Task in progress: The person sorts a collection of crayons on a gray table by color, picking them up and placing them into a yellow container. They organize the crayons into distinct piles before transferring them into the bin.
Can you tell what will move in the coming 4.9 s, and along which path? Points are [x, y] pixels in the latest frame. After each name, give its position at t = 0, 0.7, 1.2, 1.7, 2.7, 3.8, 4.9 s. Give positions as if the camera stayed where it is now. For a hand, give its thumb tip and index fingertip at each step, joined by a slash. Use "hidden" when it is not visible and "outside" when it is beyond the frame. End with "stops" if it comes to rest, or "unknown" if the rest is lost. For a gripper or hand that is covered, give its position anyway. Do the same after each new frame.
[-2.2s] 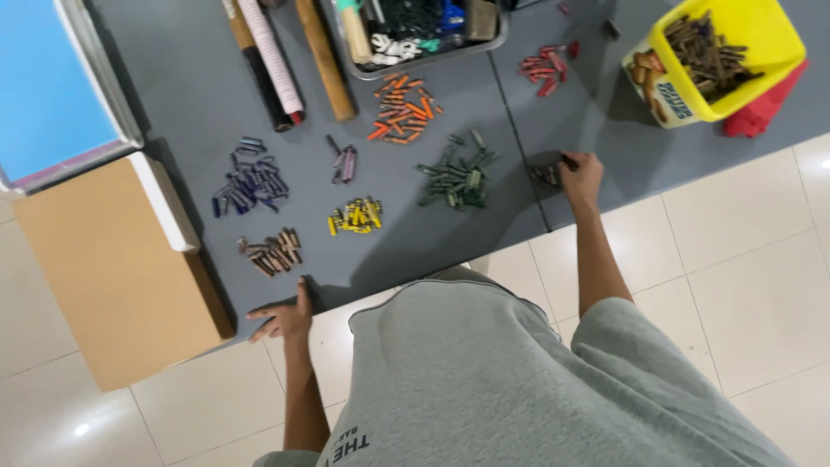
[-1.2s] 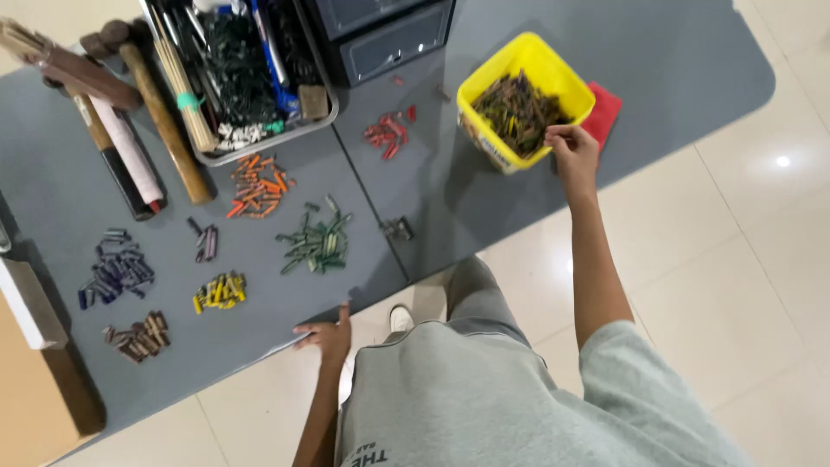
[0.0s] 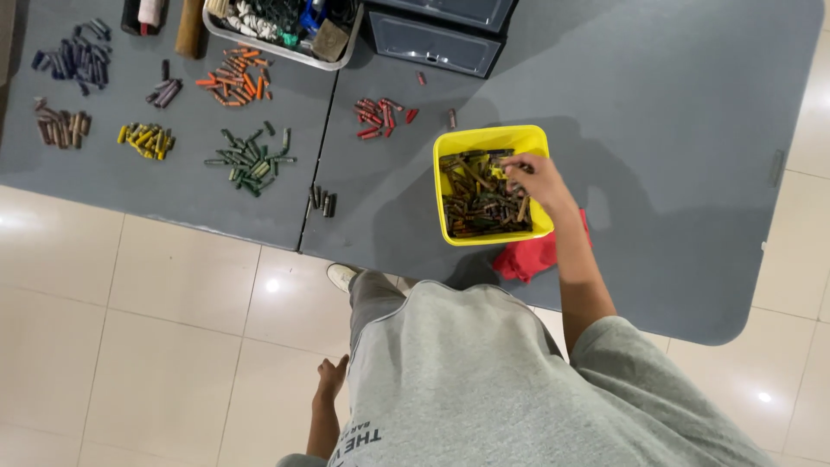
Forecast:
left hand: [350, 350]/[324, 356] [331, 342]/[314, 344] [325, 356]/[314, 362] [333, 342]/[324, 346] [340, 346]/[333, 349] [343, 343]/[338, 347] [346, 343]/[340, 349]
right hand: [508, 170]/[502, 167] [512, 164]/[504, 164] [512, 163]/[504, 164] [511, 158]/[501, 160] [474, 209]/[480, 182] [485, 165]/[485, 170] [486, 198]/[503, 194]

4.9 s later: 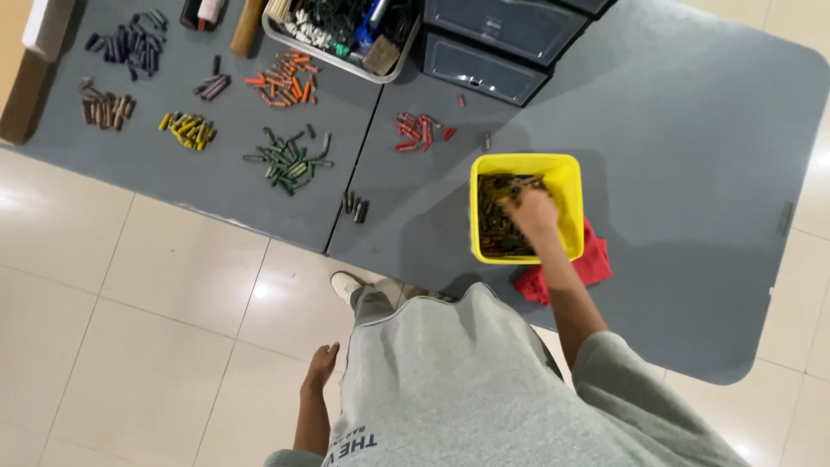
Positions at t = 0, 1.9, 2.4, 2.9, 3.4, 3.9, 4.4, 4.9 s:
handful of mixed-color crayons: [519, 197] hidden hidden hidden [491, 224] [415, 200] [249, 171] [135, 114]
left hand: [341, 336]/[332, 342] [300, 325]/[296, 329] [256, 333]/[253, 341] [240, 333]/[233, 338] [225, 329]/[223, 327] [214, 311]/[215, 320] [62, 231]/[76, 234] [72, 213]/[56, 232]

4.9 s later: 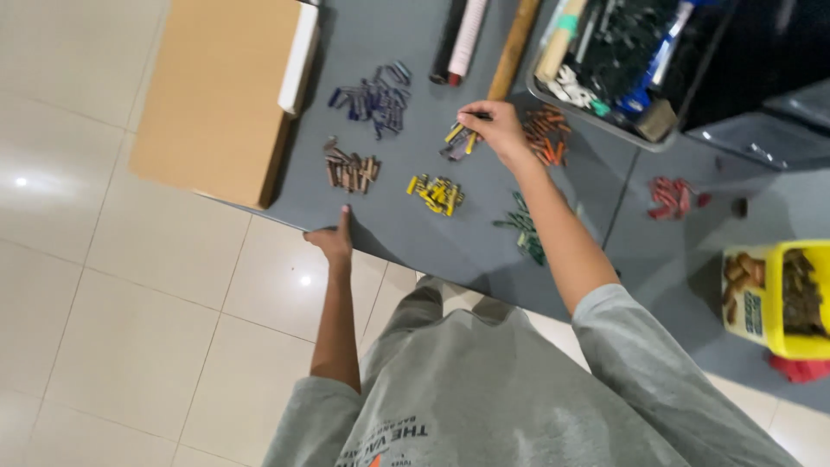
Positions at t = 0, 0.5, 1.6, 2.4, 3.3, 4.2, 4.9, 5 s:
handful of mixed-color crayons: [464, 131] [397, 84] [444, 164] [479, 149] [484, 128] [386, 79] [407, 80] [434, 91]
left hand: [340, 206]/[311, 220] [357, 205]/[317, 222] stops
right hand: [460, 118]/[459, 115] [387, 76]/[389, 73] [434, 169]/[439, 163] [477, 145]/[473, 140] [475, 126]/[476, 122] [372, 79]/[385, 76] [401, 66]/[400, 69] [433, 71]/[426, 78]

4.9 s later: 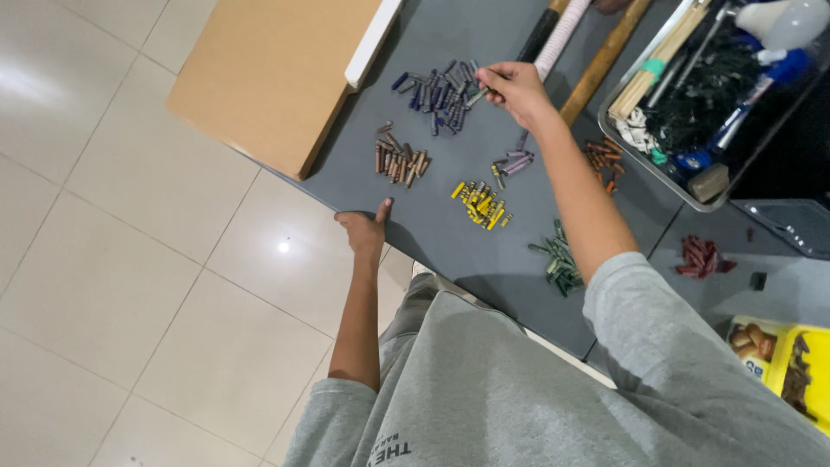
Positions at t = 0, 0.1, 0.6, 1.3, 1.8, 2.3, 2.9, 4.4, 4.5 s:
yellow plastic cookie tub: [785, 370] [785, 370] [785, 370] [785, 370] [785, 370] [785, 370] [785, 370] [785, 370] [814, 359]
handful of mixed-color crayons: [482, 88] [509, 107] [665, 285] [654, 328] [665, 317] [621, 279] [639, 287] hidden hidden
left hand: [391, 202]/[346, 213] [392, 202]/[346, 211] [384, 196]/[346, 192] [379, 193]/[338, 189] [378, 202]/[341, 198] [379, 203]/[339, 202] [380, 201]/[343, 197] [370, 190]/[327, 201] [387, 204]/[342, 213]
right hand: [481, 73]/[478, 75] [515, 86]/[504, 91] [689, 281]/[675, 276] [668, 329]/[662, 323] [677, 314]/[672, 308] [618, 269]/[614, 263] [676, 293]/[650, 277] [782, 411]/[804, 421] [802, 406]/[817, 435]

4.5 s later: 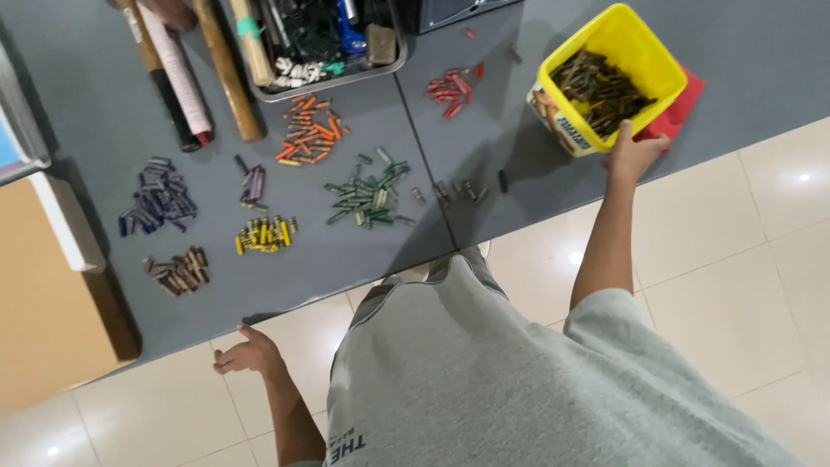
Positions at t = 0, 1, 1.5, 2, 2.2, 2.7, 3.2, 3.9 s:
yellow plastic cookie tub: [607, 80] [575, 106] stops
small bunch of black crayons: [460, 192] [460, 192] [460, 192] [472, 212] [448, 216] [440, 213] [457, 203] [517, 158]
left hand: [239, 317]/[220, 357] [435, 267]/[406, 274] [438, 247]/[411, 243] [444, 238]/[421, 219] [442, 236]/[424, 220] [446, 245]/[433, 226] [467, 206]/[461, 196] [503, 176]/[500, 162]
right hand: [634, 122]/[666, 129] [627, 112]/[620, 100] [587, 173]/[589, 168] [476, 229]/[495, 188] [454, 226]/[464, 194] [464, 213]/[453, 196] [461, 193]/[461, 190] [521, 160]/[524, 155]

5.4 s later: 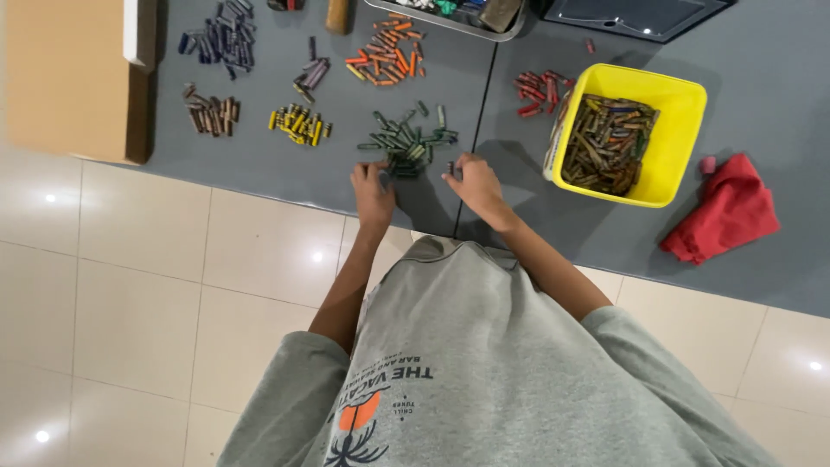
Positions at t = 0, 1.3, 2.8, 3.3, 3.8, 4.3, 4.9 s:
bunch of green crayons: [407, 143] [386, 161] [375, 153] [383, 152] [409, 127] [622, 128] [616, 119]
left hand: [388, 187]/[383, 163] [370, 195]/[377, 114] [369, 156]/[368, 146] [376, 146]/[376, 140] [410, 118]/[402, 122] [617, 119]/[601, 111] [602, 95]/[618, 92]
right hand: [445, 173]/[458, 167] [393, 194]/[399, 115] [384, 151]/[383, 134] [396, 154]/[396, 137] [414, 136]/[419, 117] [633, 128]/[636, 119] [640, 105]/[622, 98]

